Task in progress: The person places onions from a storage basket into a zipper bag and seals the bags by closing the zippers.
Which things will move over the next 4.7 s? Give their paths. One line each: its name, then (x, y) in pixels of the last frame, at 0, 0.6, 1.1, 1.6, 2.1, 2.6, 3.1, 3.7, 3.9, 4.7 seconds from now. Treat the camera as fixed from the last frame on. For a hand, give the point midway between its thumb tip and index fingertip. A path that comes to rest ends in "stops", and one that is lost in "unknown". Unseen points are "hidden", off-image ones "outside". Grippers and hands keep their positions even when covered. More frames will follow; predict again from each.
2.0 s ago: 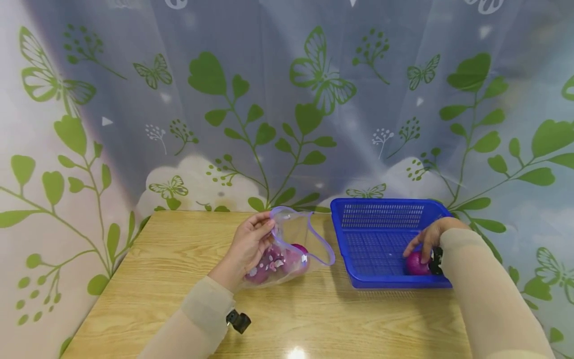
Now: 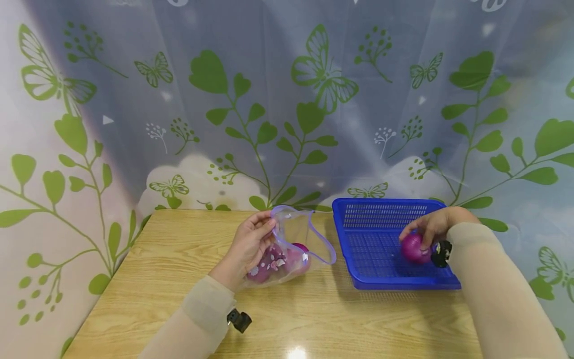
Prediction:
purple onion: (415, 249) (414, 240) (411, 241) (409, 237) (397, 222) (380, 217) (364, 218) (340, 220) (335, 221) (318, 223)
right hand: (404, 244) (404, 235) (401, 236) (398, 233) (388, 219) (374, 215) (360, 217) (339, 221) (333, 222) (316, 222)

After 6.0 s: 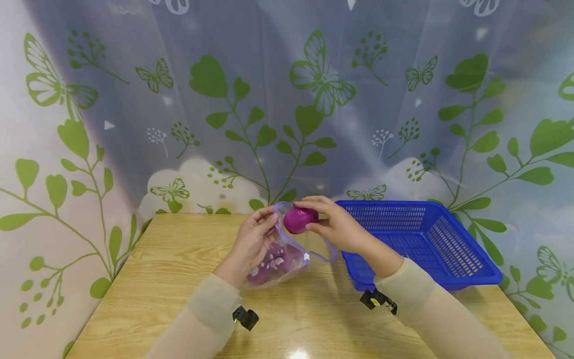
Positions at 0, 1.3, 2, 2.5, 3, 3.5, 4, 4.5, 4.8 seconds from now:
purple onion: (300, 219) (302, 253) stops
left hand: (277, 211) (271, 207) (272, 208) (272, 209) (269, 210) (273, 213) (278, 228) (285, 251) (294, 265)
right hand: (301, 213) (312, 207) (308, 208) (306, 213) (303, 214) (301, 208) (302, 203) stops

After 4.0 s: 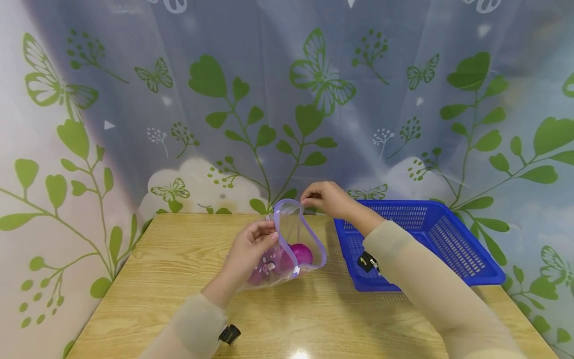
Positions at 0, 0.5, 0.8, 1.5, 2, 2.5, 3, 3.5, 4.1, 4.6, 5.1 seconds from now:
clear patterned zipper bag with onions: (281, 251) (275, 250) (273, 250) (274, 248) (275, 246) (278, 232) (278, 226) (281, 224) (283, 218) stops
left hand: (278, 228) (285, 251) (294, 265) (296, 269) (276, 260) (249, 241) (234, 231) (232, 223) (229, 203) (230, 195) (232, 195)
right hand: (302, 203) (302, 201) (302, 201) (304, 201) (311, 200) (322, 196) (329, 198) (334, 197) (334, 183) stops

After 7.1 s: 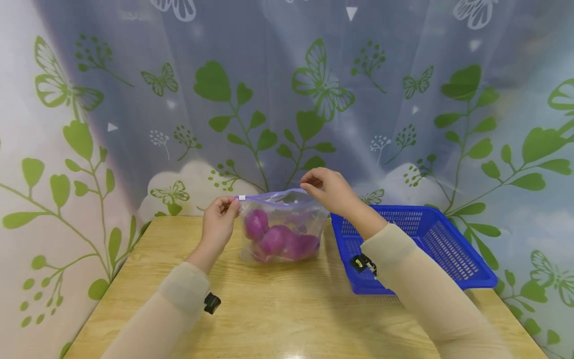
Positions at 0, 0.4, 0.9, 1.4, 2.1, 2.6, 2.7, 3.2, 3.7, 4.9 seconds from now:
left hand: (241, 199) (242, 200) (245, 202) (247, 202) (245, 203) (245, 204) (244, 205) (238, 206) (232, 207) (229, 209)
right hand: (301, 186) (273, 191) (257, 193) (249, 197) (248, 202) (250, 203) (251, 203) (260, 203) (278, 202) (301, 202)

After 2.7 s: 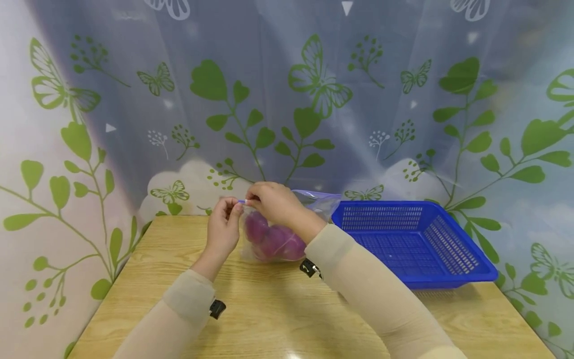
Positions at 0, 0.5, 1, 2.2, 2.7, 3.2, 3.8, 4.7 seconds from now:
left hand: (243, 203) (237, 204) (231, 206) (228, 208) (228, 210) (227, 210) (225, 213) (231, 217)
right hand: (250, 202) (259, 202) (277, 200) (301, 199) (307, 202) (313, 203) (317, 204) (319, 211)

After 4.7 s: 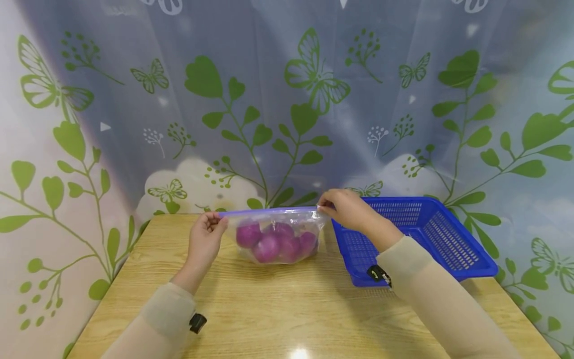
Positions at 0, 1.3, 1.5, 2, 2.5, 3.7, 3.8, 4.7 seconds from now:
clear patterned zipper bag with onions: (276, 237) (279, 253) (280, 254) (280, 253) (279, 255) (282, 249) (283, 248) (283, 240)
left hand: (229, 216) (254, 246) (256, 248) (256, 247) (258, 252) (265, 255) (266, 253) (268, 245)
right hand: (317, 209) (314, 244) (313, 246) (305, 241) (294, 245) (293, 248) (293, 246) (295, 238)

